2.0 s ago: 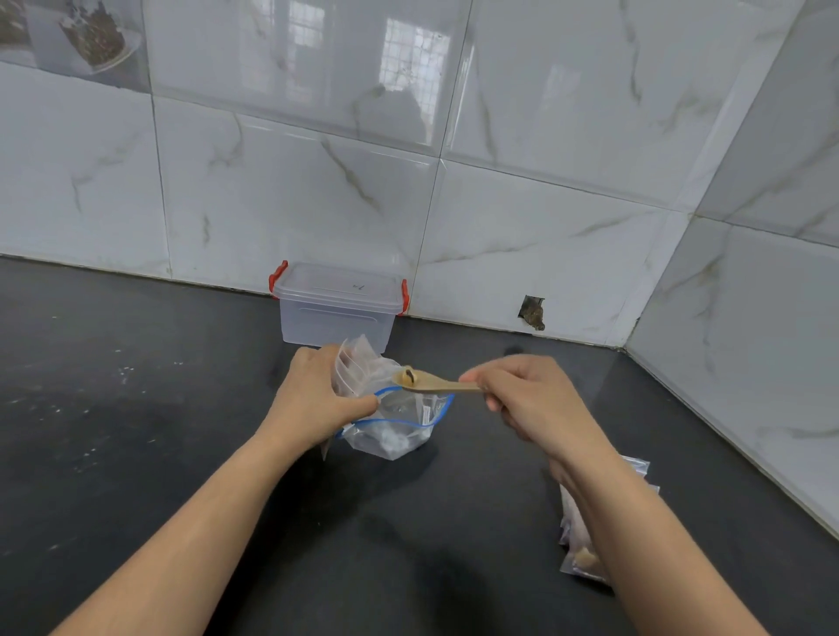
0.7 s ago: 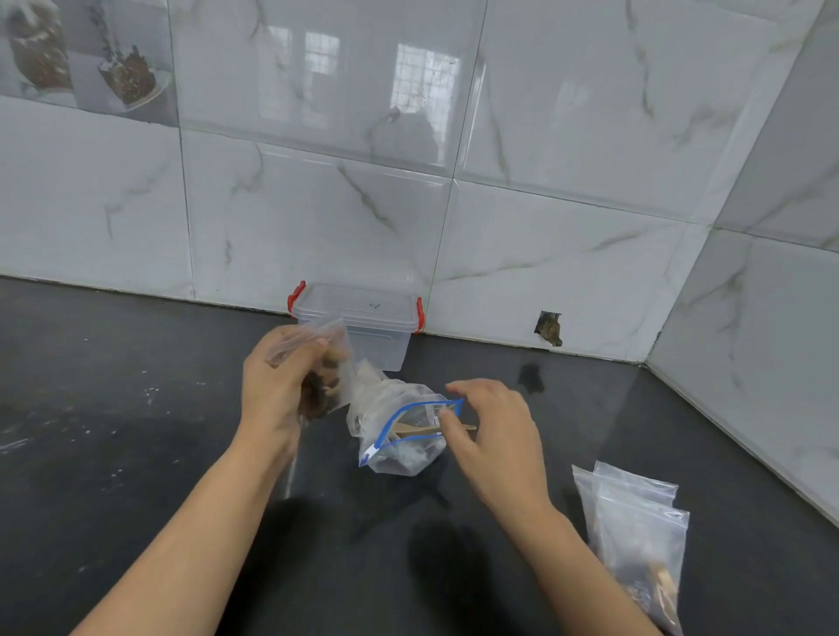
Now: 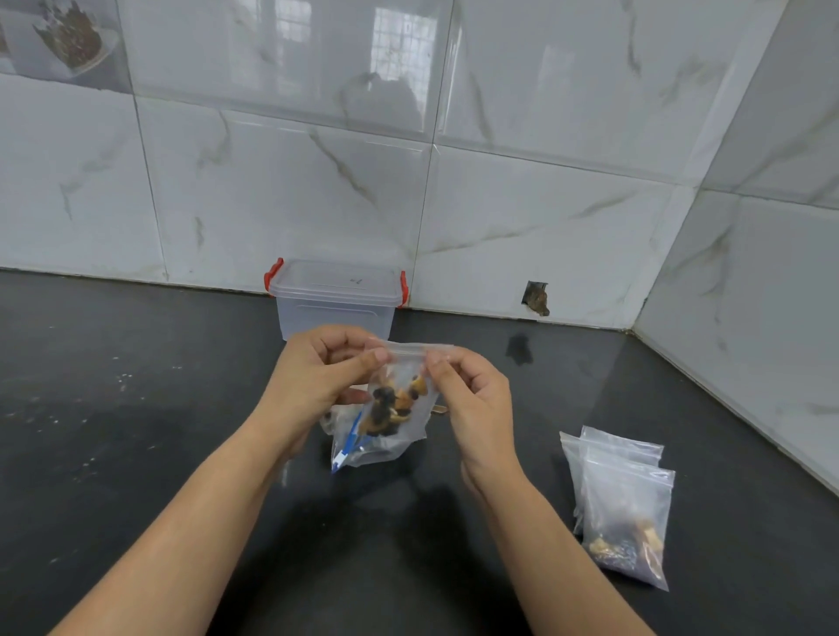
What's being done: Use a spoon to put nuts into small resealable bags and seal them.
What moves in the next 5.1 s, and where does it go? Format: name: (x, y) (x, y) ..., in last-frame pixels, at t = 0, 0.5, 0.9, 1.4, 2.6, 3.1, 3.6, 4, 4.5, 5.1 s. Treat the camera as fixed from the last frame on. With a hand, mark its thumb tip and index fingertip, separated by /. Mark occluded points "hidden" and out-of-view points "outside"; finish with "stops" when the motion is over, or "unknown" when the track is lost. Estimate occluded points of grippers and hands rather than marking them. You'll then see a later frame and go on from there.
small resealable bag of nuts: (399, 396) (410, 395) (410, 407) (409, 412) (423, 406) (415, 431) (401, 421) (405, 426) (406, 422) (563, 502)
left hand: (385, 353)/(387, 348) (383, 355)/(391, 356) (405, 365)/(409, 366) (404, 366)/(411, 371) (393, 370)/(396, 371) (401, 378)/(401, 383) (386, 383)/(392, 389) (392, 386)/(396, 390) (392, 384)/(394, 390) (533, 443)/(536, 449)
right hand: (430, 356)/(416, 356) (445, 359)/(431, 363) (433, 359)/(422, 359) (426, 363)/(415, 362) (420, 373)/(416, 370) (415, 378)/(415, 387) (422, 384)/(417, 388) (407, 387)/(408, 394) (439, 381)/(431, 389) (596, 449)/(594, 460)

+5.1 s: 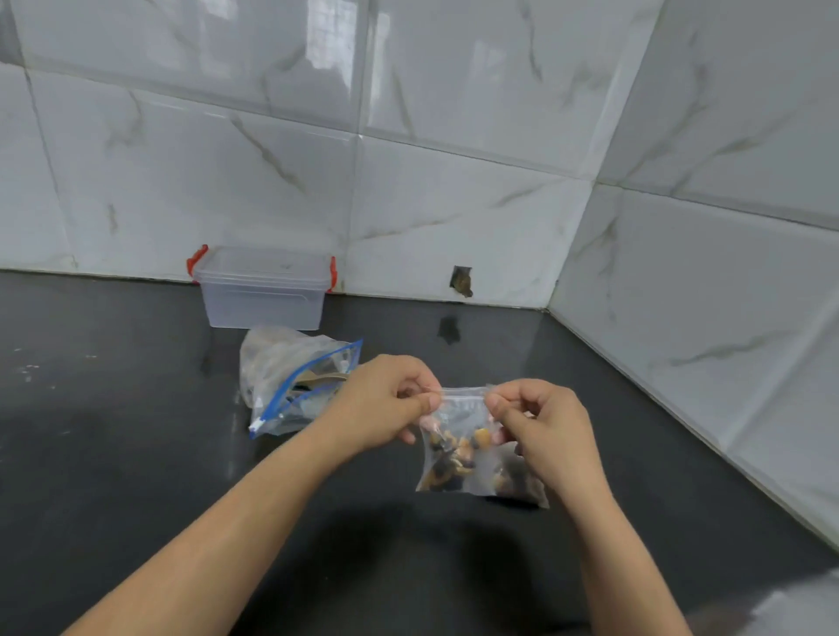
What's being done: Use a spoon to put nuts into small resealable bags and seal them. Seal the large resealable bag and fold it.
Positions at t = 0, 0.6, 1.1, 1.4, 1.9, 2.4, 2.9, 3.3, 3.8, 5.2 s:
wooden spoon: (319, 380) (319, 380) (319, 380) (319, 380) (319, 380) (308, 383) (343, 362) (369, 343) (371, 446) (409, 453)
small resealable bag of nuts: (459, 441) (538, 464) (538, 477) (541, 483) (489, 463) stops
left hand: (436, 396)/(438, 400) (500, 415)/(499, 406) (501, 419)/(499, 410) (485, 412)/(490, 405) (323, 337)/(334, 332) (260, 365)/(259, 370) (252, 362)/(256, 372) (234, 369)/(225, 348) (252, 373)/(252, 383) (218, 421)/(210, 373)
right hand: (488, 396)/(485, 405) (552, 428)/(548, 418) (550, 429)/(551, 416) (547, 421)/(544, 406) (377, 369)/(372, 353) (322, 368)/(329, 356) (371, 355)/(350, 337) (394, 368)/(385, 336) (290, 376)/(316, 417) (374, 404)/(384, 409)

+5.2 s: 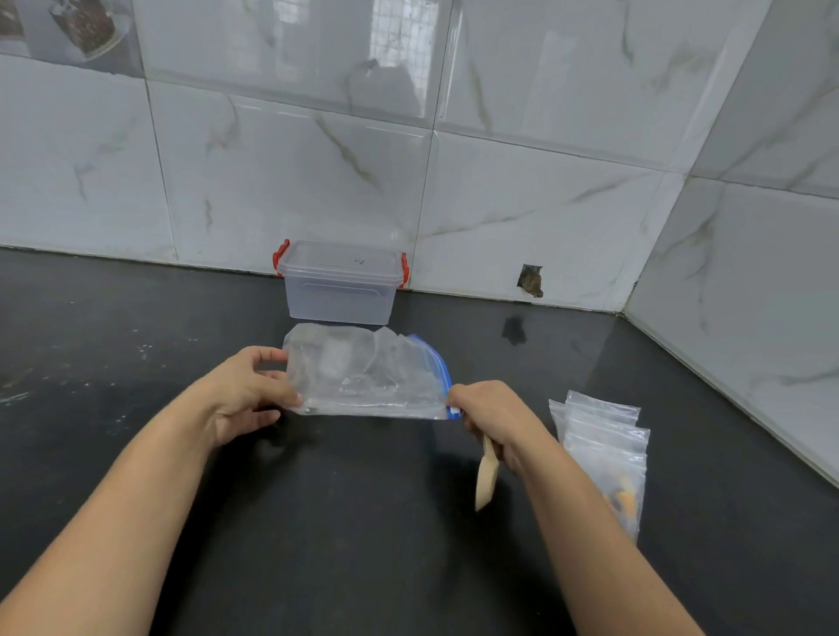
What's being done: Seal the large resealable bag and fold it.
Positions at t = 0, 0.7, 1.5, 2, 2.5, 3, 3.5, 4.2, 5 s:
wooden spoon: (489, 456) (505, 397) (501, 402) (450, 447) (434, 490) (449, 460) (523, 416) (534, 454) (547, 498)
large resealable bag with blue zipper: (367, 375) (376, 395) (393, 424) (377, 423) (417, 410) (385, 434) (385, 426) (355, 417) (377, 416)
left hand: (307, 408)/(298, 361) (305, 389)/(309, 366) (325, 366)/(321, 352) (336, 343)/(330, 336) (403, 364)/(394, 352) (383, 473)/(346, 385) (455, 510)/(460, 432) (429, 504)/(408, 488) (399, 510)/(372, 522)
right hand: (453, 403)/(464, 409) (447, 324)/(459, 383) (448, 344)/(466, 370) (377, 331)/(396, 311) (357, 407)/(359, 393) (405, 398)/(412, 369) (524, 299)/(495, 321) (410, 521)/(398, 493) (394, 500)/(383, 489)

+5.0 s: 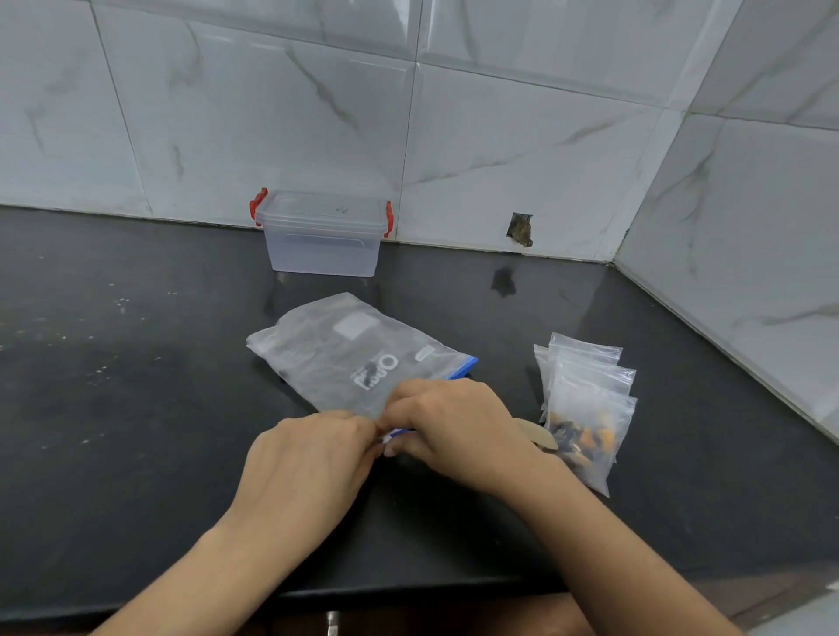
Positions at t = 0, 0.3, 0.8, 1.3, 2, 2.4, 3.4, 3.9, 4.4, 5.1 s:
wooden spoon: (527, 431) (552, 411) (604, 384) hidden hidden hidden (475, 388) (482, 374) (488, 361) (489, 389)
large resealable bag with blue zipper: (361, 361) (356, 370) (361, 371) (339, 340) (350, 357) (357, 350) (332, 302) (344, 320) (351, 357) (365, 366)
left hand: (383, 448)/(358, 459) (359, 463)/(327, 484) (345, 448)/(314, 456) (238, 316)/(246, 329) (296, 334)/(296, 282) (309, 301)/(314, 263) (264, 271)/(254, 252) (297, 307)/(282, 249) (322, 348)/(315, 300) (365, 365)/(368, 318)
right hand: (378, 439)/(368, 429) (418, 417)/(412, 417) (475, 367)/(466, 367) (409, 351)/(399, 321) (400, 348)/(411, 364) (419, 345)/(420, 346) (391, 319)/(399, 304) (404, 331)/(417, 342) (372, 328)/(377, 315) (383, 352)/(400, 341)

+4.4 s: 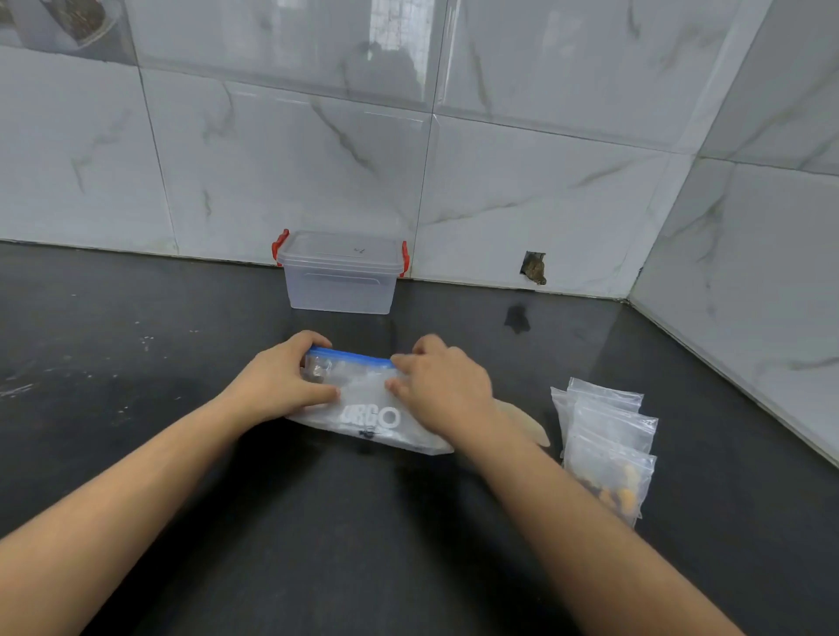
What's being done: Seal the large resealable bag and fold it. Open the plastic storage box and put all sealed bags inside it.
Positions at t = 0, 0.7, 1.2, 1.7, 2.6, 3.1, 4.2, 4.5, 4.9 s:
wooden spoon: (509, 414) (508, 443) (570, 427) (543, 385) (449, 416) (431, 446) stops
large resealable bag with blue zipper: (367, 401) (381, 411) (449, 401) (508, 411) stops
clear plastic storage box with red latches: (341, 285) (341, 285) (341, 285) (341, 285) (341, 285) (341, 285) (313, 345) (302, 389) (303, 440)
clear plastic box lid: (342, 252) (342, 252) (342, 252) (342, 252) (342, 252) (342, 252) (310, 298) (295, 336) (299, 381)
left hand: (338, 390)/(332, 340) (381, 411)/(384, 359) (451, 408)/(445, 374) (438, 380)/(463, 362) (424, 395)/(450, 393) (320, 285)/(336, 280) (263, 332)/(259, 315) (237, 367)/(224, 352) (195, 363)/(187, 350)
right hand: (388, 371)/(393, 357) (399, 395)/(415, 382) (473, 387)/(467, 384) (450, 381)/(425, 376) (431, 494)/(433, 486) (387, 297)/(389, 290) (379, 345)/(380, 324) (382, 387)/(376, 388) (390, 366)/(410, 363)

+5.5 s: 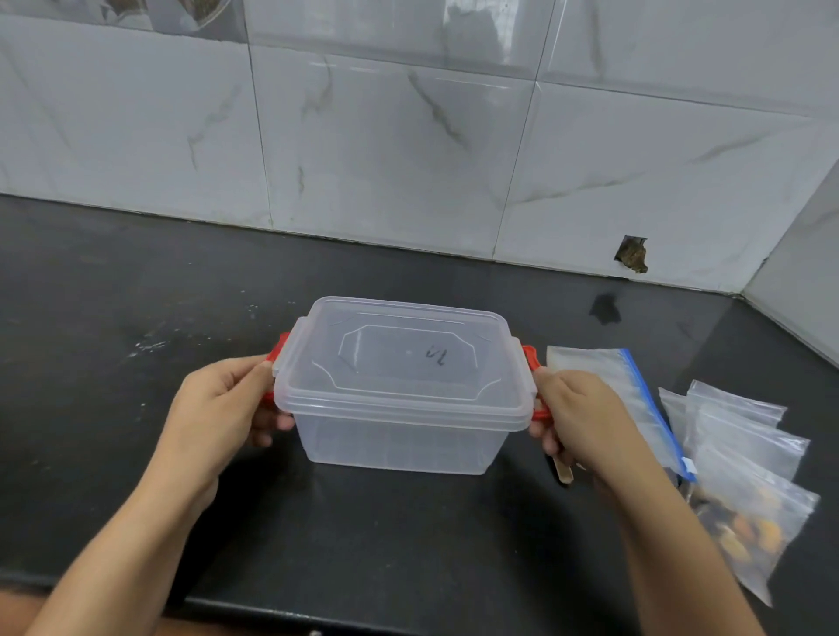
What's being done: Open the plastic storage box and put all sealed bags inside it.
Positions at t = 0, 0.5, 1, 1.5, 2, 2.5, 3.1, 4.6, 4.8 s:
small resealable bag of nuts: (750, 522) (750, 522) (750, 522) (750, 522) (750, 522) (750, 522) (750, 522) (731, 522) (730, 519)
clear plastic storage box with red latches: (402, 417) (404, 430) (406, 420) (410, 398) (407, 381) (396, 370) stops
clear plastic box lid: (405, 359) (406, 354) (398, 371) (398, 328) (413, 284) (429, 295) (418, 316) (435, 315) (435, 315)
left hand: (269, 366)/(300, 362) (334, 445)/(321, 362) (336, 423)/(322, 393) (341, 427)/(317, 388) (305, 374)/(320, 308) (364, 272)/(360, 285) (353, 271)/(347, 297) (716, 407)/(705, 361) (720, 418)/(712, 392)
right hand: (541, 369)/(531, 410) (294, 429)/(277, 342) (289, 410)/(275, 361) (300, 309)/(273, 295) (394, 220)/(337, 226) (381, 249)/(367, 215) (462, 313)/(493, 322) (757, 488)/(819, 468) (739, 500)/(761, 467)

